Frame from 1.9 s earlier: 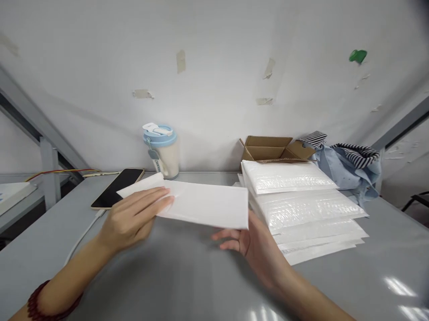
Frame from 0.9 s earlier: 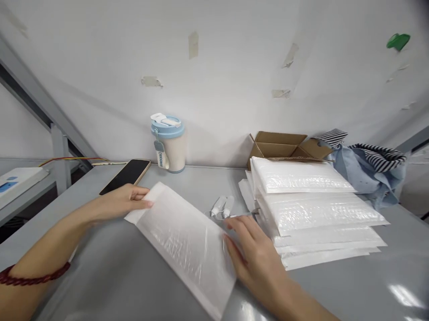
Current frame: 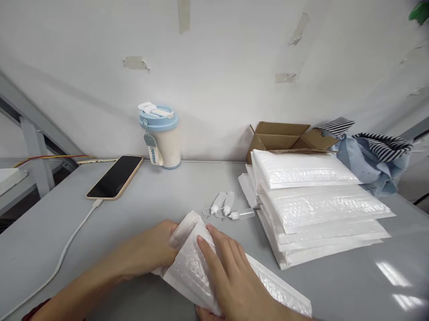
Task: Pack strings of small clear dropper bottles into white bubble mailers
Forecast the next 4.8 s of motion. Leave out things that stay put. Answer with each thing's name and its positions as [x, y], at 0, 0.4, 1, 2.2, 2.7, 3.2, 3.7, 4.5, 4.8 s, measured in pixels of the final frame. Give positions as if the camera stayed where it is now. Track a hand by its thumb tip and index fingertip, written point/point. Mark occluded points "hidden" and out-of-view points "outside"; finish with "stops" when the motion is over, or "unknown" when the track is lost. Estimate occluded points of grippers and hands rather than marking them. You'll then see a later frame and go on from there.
white bubble mailer: [231, 276] [224, 268] [219, 277] [229, 251] [227, 258] [229, 257] [230, 256] [232, 263] [230, 256]
small clear dropper bottle: [229, 203] [229, 203] [229, 203] [229, 203] [229, 201] [199, 195] hidden hidden hidden
small clear dropper bottle: [241, 214] [241, 214] [241, 214] [241, 214] [241, 214] [241, 214] [241, 214] [247, 217] [211, 201]
left hand: [185, 265]/[189, 260] [184, 247]/[176, 255] [222, 200]/[219, 196] [177, 216]/[183, 223] [227, 204]/[219, 206] [200, 198]/[199, 199] [190, 230]/[197, 238] [244, 220]/[245, 217] [203, 203]/[206, 201]
right hand: [211, 297]/[197, 238] [221, 299]/[192, 245] [214, 313]/[191, 259] [218, 265]/[215, 223] [214, 272]/[207, 232] [218, 269]/[209, 232] [217, 267]/[209, 231] [217, 271]/[210, 223] [221, 266]/[213, 229]

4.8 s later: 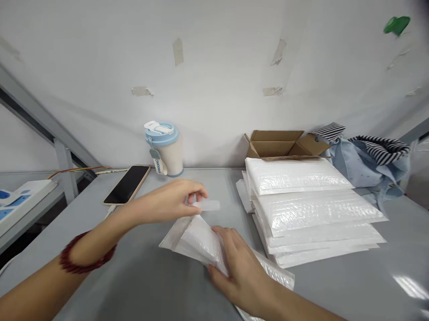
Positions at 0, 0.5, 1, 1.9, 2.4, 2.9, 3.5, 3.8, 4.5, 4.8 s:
white bubble mailer: [225, 256] [223, 255] [226, 253] [211, 248] [210, 246] [209, 247] [197, 253] [197, 253] [195, 257] [200, 256]
left hand: [200, 208]/[203, 206] [184, 225]/[195, 223] [187, 195]/[186, 194] [179, 190]/[181, 192] [176, 189]/[186, 190] [196, 212]/[203, 214] [188, 200]/[193, 203] [189, 202]/[190, 206] [192, 205]/[192, 206] [196, 210]/[197, 208]
right hand: [216, 265]/[209, 231] [217, 260]/[212, 228] [218, 252]/[217, 222] [220, 237]/[224, 215] [224, 231]/[220, 234] [224, 227]/[226, 237] [215, 241]/[223, 253] [215, 244]/[224, 256] [213, 248]/[220, 259] [217, 247]/[221, 256]

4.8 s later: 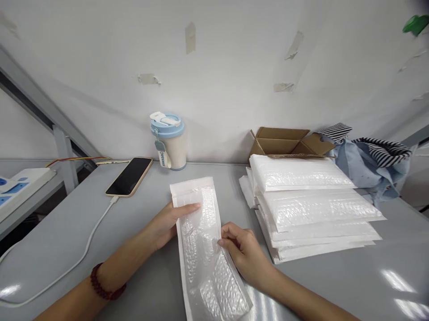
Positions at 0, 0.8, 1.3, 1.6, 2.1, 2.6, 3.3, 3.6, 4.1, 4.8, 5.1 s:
white bubble mailer: [204, 248] [204, 247] [203, 234] [191, 241] [192, 235] [194, 232] [197, 234] [196, 234] [205, 245] [195, 249] [193, 250]
left hand: [201, 204]/[201, 202] [196, 198]/[196, 198] [196, 200]/[196, 208] [193, 196]/[183, 211] [188, 196]/[185, 209] [191, 200]/[176, 219] [193, 200]/[187, 213] [194, 197]/[197, 202] [189, 196]/[192, 187] [187, 197]/[188, 182] [188, 198]/[189, 181]
right hand: [221, 240]/[225, 249] [199, 191]/[200, 198] [206, 187]/[208, 201] [197, 196]/[205, 211] [197, 190]/[197, 198] [204, 188]/[205, 194] [202, 191]/[206, 199] [201, 191]/[203, 192] [208, 191]/[209, 184] [212, 198]/[208, 191] [216, 209]/[205, 194]

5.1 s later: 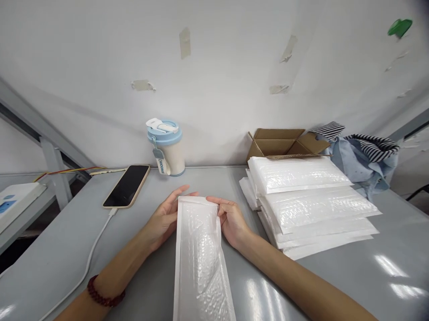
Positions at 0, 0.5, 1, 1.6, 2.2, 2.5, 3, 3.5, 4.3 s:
white bubble mailer: [200, 259] [197, 257] [201, 221] [204, 187] [202, 195] [204, 190] stops
left hand: [191, 206]/[190, 188] [192, 212]/[193, 213] unknown
right hand: [220, 215]/[208, 200] [215, 212]/[203, 211] unknown

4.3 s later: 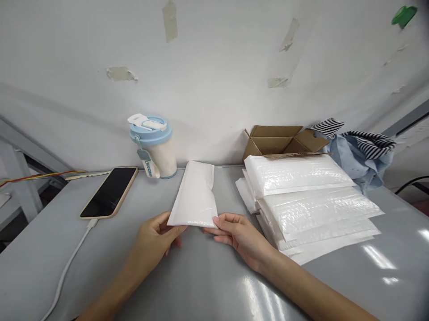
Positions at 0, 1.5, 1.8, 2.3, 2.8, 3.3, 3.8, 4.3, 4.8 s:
left hand: [186, 222]/[185, 222] [181, 227]/[182, 232] [180, 225]/[182, 232] [181, 224]/[181, 231] [180, 221]/[179, 226] [181, 225]/[181, 229] stops
right hand: [213, 216]/[213, 225] [217, 217]/[212, 222] [215, 216]/[213, 218] [215, 219]/[219, 216] [213, 223]/[215, 224] [218, 215]/[214, 226] [217, 221]/[214, 226] [214, 221]/[223, 222] [214, 219]/[227, 220]

